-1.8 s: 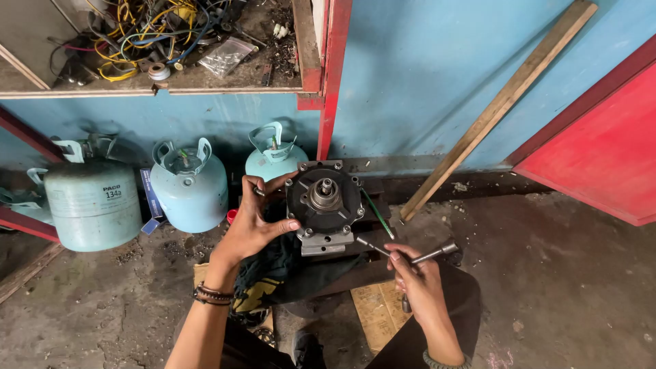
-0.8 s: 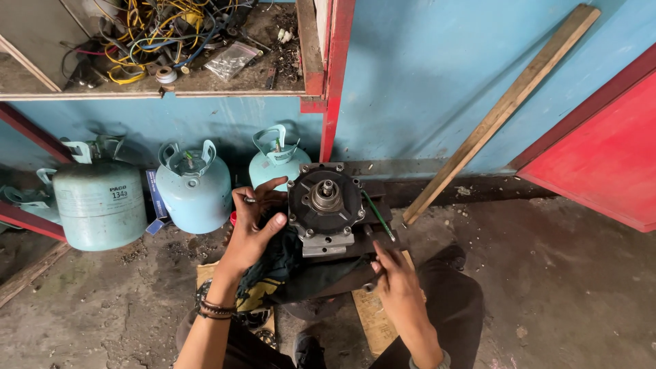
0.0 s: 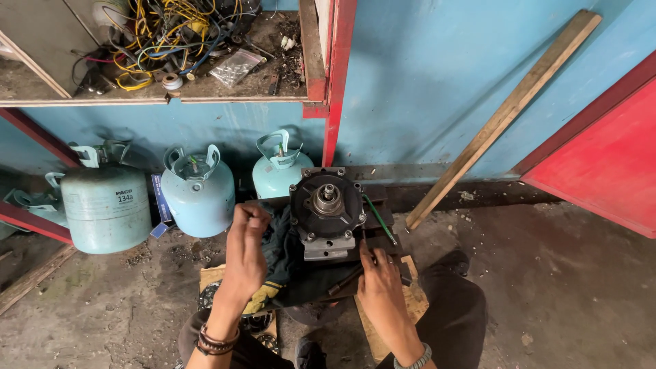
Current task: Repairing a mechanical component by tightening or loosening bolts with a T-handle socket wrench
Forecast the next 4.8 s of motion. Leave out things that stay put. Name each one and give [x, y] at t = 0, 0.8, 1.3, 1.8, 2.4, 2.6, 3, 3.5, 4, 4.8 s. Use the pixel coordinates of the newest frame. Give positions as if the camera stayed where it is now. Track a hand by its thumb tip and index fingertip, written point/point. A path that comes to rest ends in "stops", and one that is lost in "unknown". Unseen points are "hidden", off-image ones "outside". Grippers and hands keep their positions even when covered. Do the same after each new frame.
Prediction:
small metal bolt: [293, 196] [364, 174] [356, 175] [348, 179] [350, 191] [347, 191] [341, 193] [341, 190] [349, 185] [349, 185]
left hand: [254, 219]/[265, 221] [358, 185]/[361, 159] [331, 197]/[321, 154] [317, 228]/[294, 175] [311, 230]/[298, 178] [312, 230]/[298, 179] [312, 234]/[298, 183] [312, 232]/[299, 181] [306, 234]/[296, 180] [349, 244]/[305, 178]
right hand: [368, 276]/[363, 242] [369, 182]/[365, 169] [370, 182]/[363, 177] [366, 183]/[356, 186] [359, 193]/[360, 184] [358, 196]/[361, 187] [349, 177]/[363, 176] [352, 185]/[360, 187] [373, 288]/[367, 254] [376, 273]/[368, 261]

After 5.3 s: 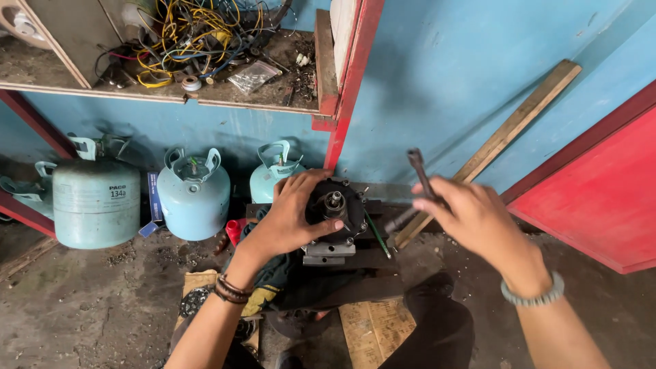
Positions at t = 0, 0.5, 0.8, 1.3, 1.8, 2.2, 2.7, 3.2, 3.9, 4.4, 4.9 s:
Y-shaped socket wrench: [427, 196] [385, 160] [388, 161] [394, 162] [411, 206] [388, 157] [379, 159] [375, 164] [375, 162] [373, 165] [378, 161]
left hand: [342, 230]/[334, 175] [312, 184]/[331, 167] [330, 181]/[347, 160] [334, 183]/[347, 169] [328, 189]/[338, 179] [343, 182]/[356, 171] [357, 189]/[368, 182] [369, 196]/[374, 183] [368, 193]/[367, 193] [368, 196]/[370, 194] [370, 194]/[376, 193]
right hand: [422, 203]/[423, 198] [379, 169]/[386, 172] [384, 171]/[387, 172] [388, 171]/[390, 171] [402, 209]/[409, 216] [385, 165]/[396, 168] [380, 166]/[387, 169] [377, 171]/[384, 175] [389, 169]/[375, 142] [384, 174]/[369, 158] [379, 167]/[384, 163]

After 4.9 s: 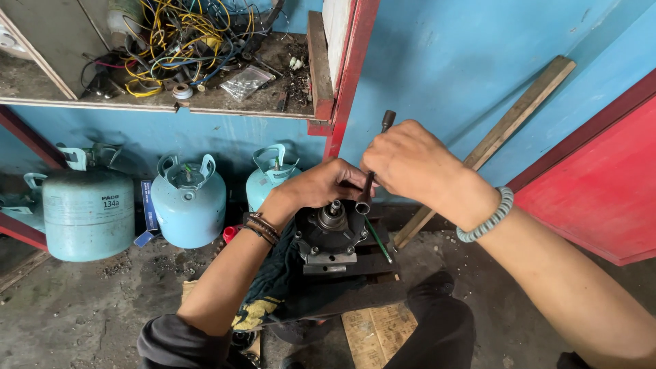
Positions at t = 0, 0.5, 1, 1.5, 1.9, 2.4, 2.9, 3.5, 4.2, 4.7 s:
Y-shaped socket wrench: [375, 167] [372, 171] [376, 173] [367, 166] [379, 168] [372, 173] [379, 176] [364, 173] [383, 181] [374, 180]
right hand: [376, 173]/[381, 169] [369, 178]/[381, 171] [376, 185]/[389, 180] [365, 182]/[376, 188] [379, 176]/[390, 175] [416, 168]/[365, 158] [368, 199]/[374, 178] [373, 187]/[385, 192] [375, 191]/[390, 181] [368, 191]/[376, 187]

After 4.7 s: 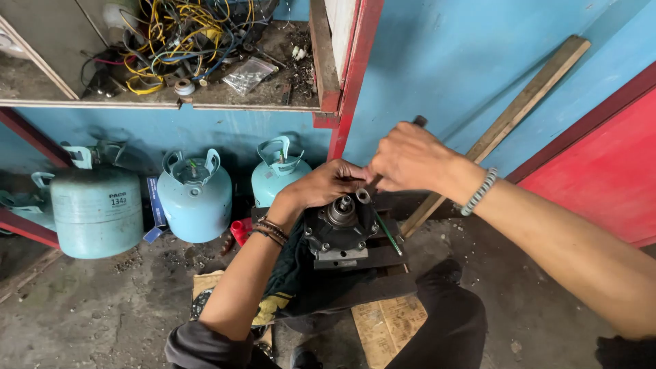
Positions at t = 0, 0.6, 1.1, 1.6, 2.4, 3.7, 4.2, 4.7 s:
Y-shaped socket wrench: [384, 171] [415, 157] [401, 157] [385, 167] [397, 175] [391, 168] [404, 167] [408, 168]
left hand: [371, 189]/[373, 193] [369, 185]/[381, 183] [364, 182]/[378, 178] [369, 182]/[380, 186] [370, 192]/[379, 189] [376, 190]/[385, 189] [378, 190]/[386, 190] [373, 193]/[380, 190]
right hand: [378, 182]/[386, 178] [393, 155]/[412, 153] [390, 162]/[412, 170] [377, 178]/[399, 170] [374, 175]/[397, 173] [380, 183]/[388, 173] [411, 181]/[400, 180] [418, 178]/[389, 181]

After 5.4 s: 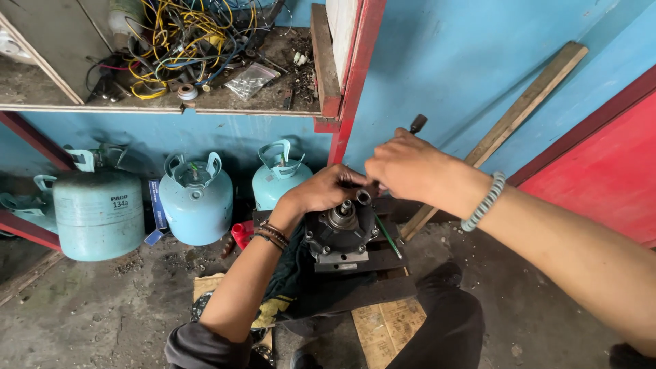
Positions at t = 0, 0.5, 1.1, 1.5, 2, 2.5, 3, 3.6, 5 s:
Y-shaped socket wrench: [387, 172] [413, 164] [421, 272] [381, 271] [366, 279] [363, 277] [362, 276] [361, 274] [378, 295]
left hand: [360, 195]/[372, 192] [365, 199]/[374, 195] [365, 186]/[360, 189] [364, 190]/[356, 195] [363, 192]/[353, 195] [358, 194]/[348, 196] [362, 197]/[350, 198] [370, 184]/[363, 186] [429, 349]/[417, 339]
right hand: [388, 186]/[382, 182] [416, 176]/[394, 178] [411, 279]/[403, 260] [377, 274]/[372, 257] [364, 294]/[361, 254] [362, 291]/[361, 260] [361, 292]/[360, 258] [360, 290]/[359, 257] [416, 333]/[425, 319]

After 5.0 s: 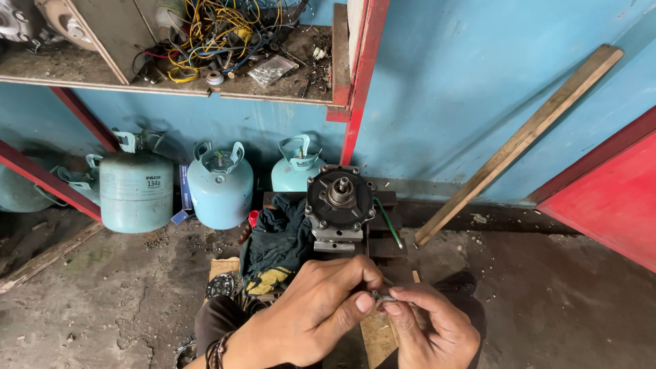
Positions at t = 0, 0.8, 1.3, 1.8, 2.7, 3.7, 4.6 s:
small metal bolt: [383, 297] [378, 307] [313, 331] [335, 298] [334, 281] [301, 286] [298, 275]
left hand: [372, 298]/[371, 296] [362, 312]/[365, 302] [304, 341]/[310, 332] [304, 306]/[301, 282] [295, 279]/[287, 284] [291, 291]/[298, 271] [292, 273]/[299, 266]
right hand: [388, 307]/[397, 295] [388, 325]/[392, 299] [319, 345]/[315, 330] [339, 296]/[333, 292] [334, 289]/[333, 281] [301, 293]/[302, 282] [304, 286]/[299, 276]

